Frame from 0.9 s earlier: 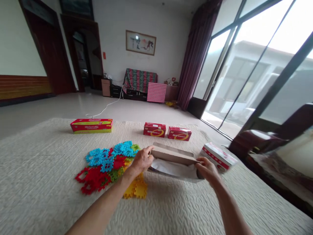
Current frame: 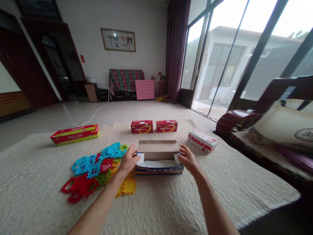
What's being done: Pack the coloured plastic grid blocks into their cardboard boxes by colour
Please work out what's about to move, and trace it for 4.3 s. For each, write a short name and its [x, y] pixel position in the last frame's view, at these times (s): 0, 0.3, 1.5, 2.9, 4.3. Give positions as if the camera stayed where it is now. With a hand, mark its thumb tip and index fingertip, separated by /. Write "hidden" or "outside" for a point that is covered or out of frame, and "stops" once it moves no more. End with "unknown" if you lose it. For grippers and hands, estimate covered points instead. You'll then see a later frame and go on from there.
blue cardboard box: [159, 163] [160, 164] [159, 163] [130, 133] [114, 130]
left hand: [140, 156]/[137, 145] [139, 155]/[136, 145] [137, 160]/[139, 158] [109, 140]/[112, 130] [73, 135]/[77, 133]
right hand: [178, 155]/[179, 145] [177, 149]/[178, 145] [178, 160]/[178, 161] [143, 135]/[148, 129] [94, 133]/[90, 127]

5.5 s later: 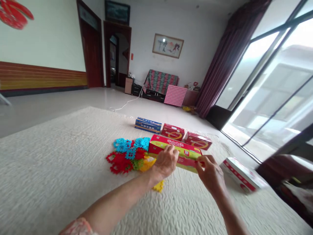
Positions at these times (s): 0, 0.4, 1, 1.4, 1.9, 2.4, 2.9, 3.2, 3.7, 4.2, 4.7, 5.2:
red and green cardboard box: [175, 153] [191, 170] [189, 170] [191, 170] [192, 171] [193, 171] [188, 171] [187, 172] [187, 171] [164, 146] [144, 133] [139, 125]
bunch of purple grid blocks: hidden hidden hidden hidden hidden [186, 173] [186, 173] [184, 174] [182, 174] [161, 150] [141, 140] [135, 140]
left hand: [174, 155]/[176, 157] [192, 176]/[192, 176] [169, 167]/[172, 154] [168, 165]/[175, 154] [169, 163]/[175, 155] [176, 145]/[171, 140] [169, 147]/[168, 140] [165, 159]/[168, 148] [161, 156]/[167, 147] [140, 136]/[144, 127] [122, 127]/[126, 121] [119, 124]/[122, 120]
right hand: [197, 161]/[196, 162] [214, 180]/[211, 182] [210, 185]/[207, 166] [211, 184]/[209, 165] [213, 179]/[211, 166] [224, 169]/[212, 168] [212, 177]/[210, 173] [213, 185]/[210, 174] [218, 189]/[207, 172] [190, 161]/[188, 144] [163, 147]/[164, 135] [155, 138]/[155, 127]

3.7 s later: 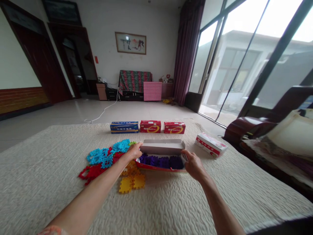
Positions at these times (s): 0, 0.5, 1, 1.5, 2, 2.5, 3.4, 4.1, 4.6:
red and green cardboard box: [162, 158] [135, 142] [115, 138] [111, 131] [111, 130] [112, 130] [148, 141] [167, 158] [170, 161]
bunch of purple grid blocks: [160, 162] [136, 148] [116, 144] [112, 146] [101, 155] stops
left hand: [139, 153]/[144, 143] [111, 140]/[114, 131] [89, 138]/[92, 130] [88, 135]/[90, 130] [89, 133]/[91, 128] [91, 132]/[93, 125] [131, 137]/[129, 126] [147, 149]/[149, 146] [145, 144]/[150, 142]
right hand: [189, 163]/[180, 152] [161, 149]/[156, 134] [138, 144]/[136, 132] [131, 138]/[127, 127] [131, 132]/[127, 124] [133, 135]/[130, 126] [168, 143]/[171, 129] [188, 158]/[187, 147] [192, 154]/[189, 149]

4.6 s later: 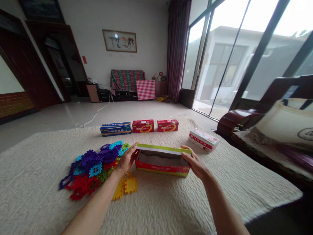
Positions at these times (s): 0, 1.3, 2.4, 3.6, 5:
red and green cardboard box: [162, 161] [163, 157] [161, 161] [163, 161] [70, 140]
right hand: [184, 152]/[181, 147] [188, 145]/[183, 141] [183, 163]/[181, 154] [189, 166]/[185, 154] [94, 140]/[92, 135]

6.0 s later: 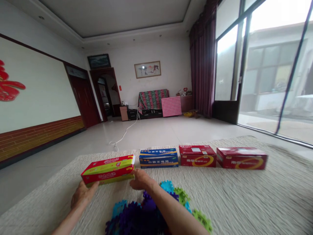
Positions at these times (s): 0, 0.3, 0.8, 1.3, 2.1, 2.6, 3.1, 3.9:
red and green cardboard box: [109, 170] [112, 163] stops
left hand: [97, 179]/[88, 182] [102, 171]/[92, 175] [108, 173]/[104, 172] [149, 177]/[149, 169] unknown

